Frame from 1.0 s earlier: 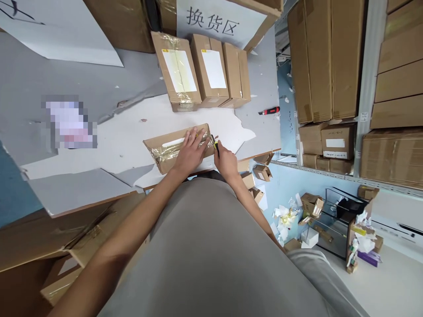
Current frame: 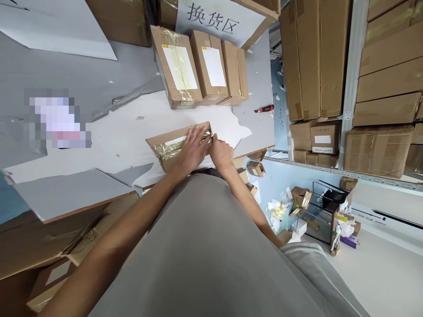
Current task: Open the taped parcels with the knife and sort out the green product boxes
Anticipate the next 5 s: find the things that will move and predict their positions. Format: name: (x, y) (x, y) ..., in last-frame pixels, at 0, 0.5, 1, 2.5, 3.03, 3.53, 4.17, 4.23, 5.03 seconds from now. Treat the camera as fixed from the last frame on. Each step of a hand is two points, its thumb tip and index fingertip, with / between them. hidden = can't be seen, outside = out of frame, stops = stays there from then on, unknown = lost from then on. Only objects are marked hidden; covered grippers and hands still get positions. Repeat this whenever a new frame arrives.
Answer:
taped cardboard parcel with white label: (180, 145) (183, 148) (187, 146) (207, 143) (196, 149) (193, 152) (200, 137) (200, 137) (202, 140)
yellow and black utility knife: (213, 142) (217, 149) (230, 148) (233, 135) (219, 149) (225, 141) (231, 133) (226, 138) (186, 153)
left hand: (209, 146)/(213, 137) (210, 148)/(212, 142) (204, 148)/(203, 137) (177, 140)/(181, 140) (191, 152)/(176, 132) (171, 159)/(156, 139) (170, 132)/(164, 126) (172, 130)/(165, 125) (176, 139)/(173, 136)
right hand: (216, 145)/(216, 137) (222, 155)/(219, 152) (230, 149)/(225, 150) (233, 136)/(227, 133) (219, 149)/(207, 146) unknown

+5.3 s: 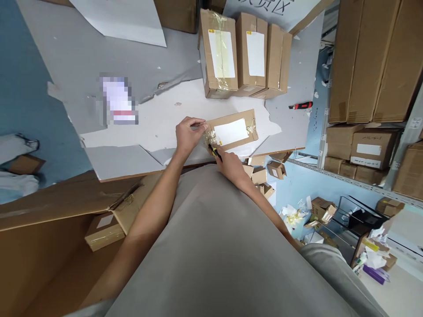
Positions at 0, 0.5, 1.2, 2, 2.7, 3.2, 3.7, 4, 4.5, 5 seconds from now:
taped cardboard parcel with white label: (231, 130) (229, 131) (227, 129) (227, 131) (230, 130) (229, 131) (236, 132) (242, 134) (244, 134) (234, 133)
yellow and black utility knife: (215, 153) (262, 135) (257, 135) (255, 139) (240, 136) (219, 134) (237, 132) (247, 133) (276, 132) (270, 129)
left hand: (206, 126)/(205, 123) (204, 124)/(201, 119) (250, 133)/(252, 122) (250, 132)/(250, 117) (214, 142)/(201, 126) (213, 140)/(205, 122) (214, 142)/(211, 123) (228, 138)/(220, 121) (246, 141)/(236, 119) (231, 142)/(218, 119)
right hand: (216, 157)/(214, 153) (262, 132)/(258, 133) (257, 137)/(253, 130) (258, 143)/(253, 140) (241, 140)/(233, 132) (226, 135)/(218, 134) (244, 132)/(239, 135) (254, 135)/(247, 134) (282, 135)/(274, 136) (268, 130)/(265, 132)

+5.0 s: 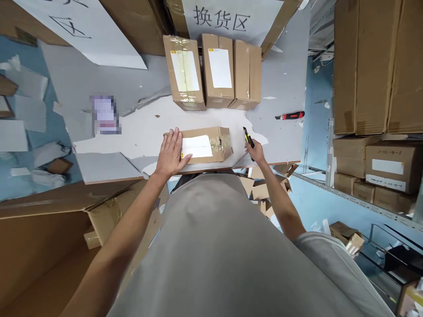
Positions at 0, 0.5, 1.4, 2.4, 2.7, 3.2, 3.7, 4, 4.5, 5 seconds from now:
taped cardboard parcel with white label: (200, 145) (191, 147) (184, 138) (183, 138) (183, 138) (185, 143) stops
yellow and black utility knife: (249, 141) (228, 146) (219, 147) (219, 148) (215, 143) (216, 157) (218, 153) (215, 151) (246, 145) (241, 151)
left hand: (193, 154)/(184, 131) (182, 152)/(178, 142) (197, 144)/(195, 125) (212, 146)/(208, 130) (211, 146)/(209, 130) (212, 151)/(210, 137) (212, 152)/(209, 137) (213, 152)/(211, 137) (209, 149)/(208, 134) (145, 142)/(145, 135)
right hand: (247, 142)/(244, 144) (224, 143)/(222, 145) (216, 148)/(213, 143) (216, 152)/(212, 140) (214, 150)/(214, 137) (218, 165)/(215, 153) (219, 158)/(217, 144) (216, 159)/(214, 142) (242, 148)/(246, 139) (225, 143)/(231, 131)

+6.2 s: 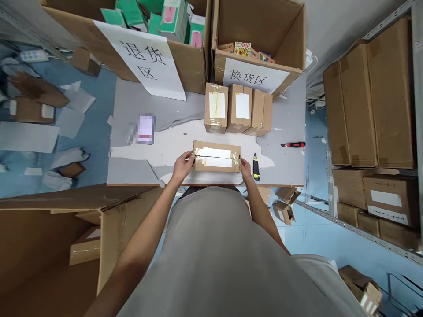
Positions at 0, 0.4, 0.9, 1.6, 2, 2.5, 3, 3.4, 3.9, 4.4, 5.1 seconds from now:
green and pink product box: hidden hidden hidden (213, 160) (213, 160) (213, 160) (213, 160) (211, 158) (217, 152) (218, 144) (216, 147)
left hand: (193, 154)/(194, 152) (195, 159)/(195, 156) (203, 168)/(198, 161) (202, 175)/(200, 173) (199, 173)/(200, 169) (204, 169)/(203, 160) (203, 173)/(204, 139) (202, 173)/(204, 140) (207, 169)/(198, 136) (215, 162)/(211, 143) (218, 166)/(210, 147)
right hand: (238, 157)/(235, 158) (240, 162)/(238, 162) (233, 168)/(236, 163) (232, 157)/(232, 147) (235, 146)/(234, 145) (238, 141)/(236, 140) (230, 158)/(228, 151) (218, 166)/(214, 152) (227, 164)/(226, 147) (215, 153)/(220, 136) (218, 127)/(219, 120)

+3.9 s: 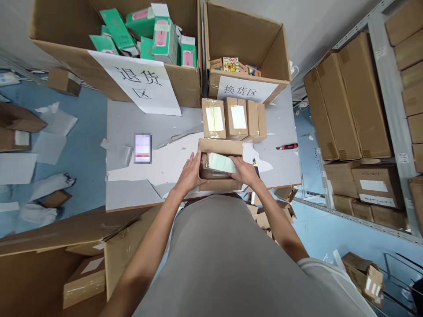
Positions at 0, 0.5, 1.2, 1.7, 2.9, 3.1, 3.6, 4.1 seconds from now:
green and pink product box: (222, 164) (226, 158) (222, 160) (225, 161) (214, 169) (213, 171) (207, 166) (174, 68)
left hand: (213, 181)/(200, 150) (224, 175)/(215, 156) (226, 178)/(214, 160) (208, 172)/(218, 171) (194, 188)/(191, 174) (195, 189)/(190, 177) (186, 177)/(192, 175) (146, 85)/(170, 91)
right hand: (231, 173)/(228, 157) (224, 167)/(225, 149) (222, 141)/(222, 134) (235, 142)/(232, 139) (230, 155)/(227, 148) (231, 158)/(228, 152) (217, 150)/(216, 147) (155, 8)/(167, 4)

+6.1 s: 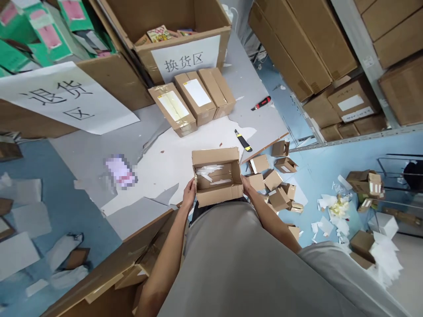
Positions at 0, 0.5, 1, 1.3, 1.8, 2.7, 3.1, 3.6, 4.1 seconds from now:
taped cardboard parcel with white label: (217, 176) (271, 212) (311, 239) (315, 246) (315, 246) hidden hidden hidden hidden
cardboard parcel with yellowish tape over its label: (173, 108) (173, 108) (173, 108) (173, 108) (173, 108) (173, 108) (173, 108) (174, 107) (195, 141)

